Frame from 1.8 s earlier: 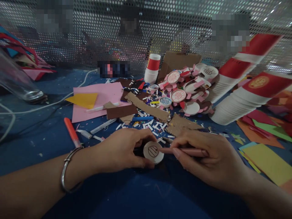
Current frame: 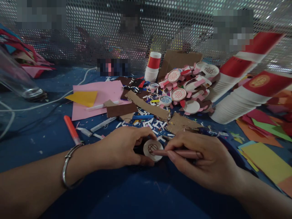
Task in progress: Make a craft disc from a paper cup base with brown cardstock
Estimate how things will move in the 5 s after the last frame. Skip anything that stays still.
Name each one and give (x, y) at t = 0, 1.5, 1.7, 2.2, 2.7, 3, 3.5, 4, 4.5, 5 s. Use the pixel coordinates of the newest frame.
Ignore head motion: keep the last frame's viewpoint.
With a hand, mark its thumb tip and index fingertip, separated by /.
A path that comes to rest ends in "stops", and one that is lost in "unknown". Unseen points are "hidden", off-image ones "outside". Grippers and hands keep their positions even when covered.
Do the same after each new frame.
pinkish-brown marker: (177, 154) (182, 147) (182, 146) (181, 145) (184, 152) (182, 152) (184, 147) (177, 147) (177, 146) (184, 150)
right hand: (171, 152)/(168, 156) (177, 144)/(175, 150) (175, 142)/(174, 149) (175, 142)/(176, 149) (176, 149)/(175, 155) (175, 149)/(174, 156) (176, 145)/(176, 151) (169, 145)/(167, 149) (171, 144)/(168, 148) (177, 147)/(176, 155)

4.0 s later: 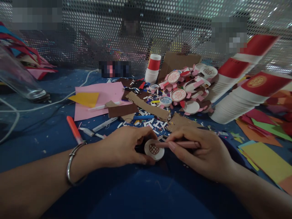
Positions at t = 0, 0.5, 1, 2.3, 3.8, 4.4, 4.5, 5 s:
pinkish-brown marker: (177, 145) (178, 144) (185, 148) (178, 146) (175, 149) (180, 149) (180, 150) (183, 144)
right hand: (169, 143)/(168, 147) (171, 143)/(169, 146) (177, 145)/(177, 152) (170, 144)/(169, 147) (168, 148)/(167, 153) (173, 149)/(172, 155) (171, 148)/(173, 155) (173, 140)/(179, 148)

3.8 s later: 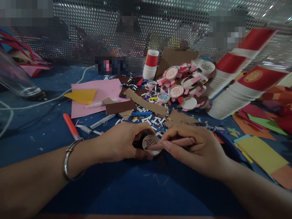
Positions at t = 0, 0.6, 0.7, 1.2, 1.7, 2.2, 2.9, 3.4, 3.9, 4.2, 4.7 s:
pinkish-brown marker: (172, 144) (176, 143) (176, 145) (180, 138) (179, 139) (177, 138) (176, 135) (177, 136) (176, 137) (174, 138) (173, 137)
right hand: (165, 142)/(164, 147) (169, 144)/(169, 150) (168, 142)/(169, 149) (170, 135)/(175, 143) (172, 139)/(173, 145) (165, 134)/(169, 142) (165, 128)/(171, 140) (166, 131)/(169, 138) (166, 132)/(170, 141) (164, 134)/(168, 142) (162, 135)/(164, 140)

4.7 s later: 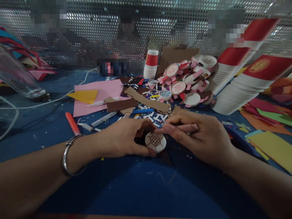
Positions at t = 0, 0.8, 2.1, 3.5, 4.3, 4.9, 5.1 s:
pinkish-brown marker: (176, 129) (173, 135) (178, 138) (186, 132) (184, 130) (186, 120) (180, 120)
right hand: (164, 128)/(167, 134) (161, 132)/(163, 140) (164, 130)/(168, 145) (172, 122)/(178, 138) (170, 122)/(176, 135) (175, 112)/(173, 120) (170, 116)/(169, 120)

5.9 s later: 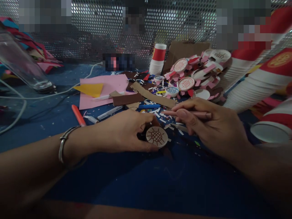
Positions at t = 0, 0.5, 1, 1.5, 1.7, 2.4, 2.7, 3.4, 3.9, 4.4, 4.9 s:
white paper cup base disc with brown cardstock: (157, 137) (154, 136) (152, 131) (163, 125) (166, 121) (155, 107) (153, 105) (159, 110) (163, 113) (162, 115) (155, 128)
pinkish-brown marker: (187, 114) (175, 121) (170, 138) (169, 136) stops
left hand: (159, 149)/(156, 132) (155, 146)/(158, 129) (151, 142)/(155, 123) (163, 140)/(164, 105) (168, 130)/(155, 95) (160, 104)/(160, 115) (157, 103)/(159, 111) (160, 112)/(155, 117) (167, 111)/(162, 119) (169, 114)/(169, 108) (165, 124)/(162, 120)
right hand: (177, 113)/(172, 112) (170, 124)/(165, 121) (166, 131)/(165, 124) (168, 124)/(169, 128) (170, 121)/(172, 123) (173, 114)/(171, 116) (173, 120)/(169, 120) (178, 114)/(174, 114) (177, 115)/(172, 113) (173, 118)/(172, 118) (179, 116)/(175, 117)

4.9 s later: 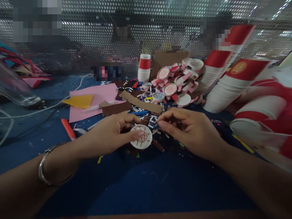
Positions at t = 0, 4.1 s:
white paper cup base disc with brown cardstock: (141, 137) (133, 140)
left hand: (148, 133)/(148, 128) (133, 137)/(137, 126)

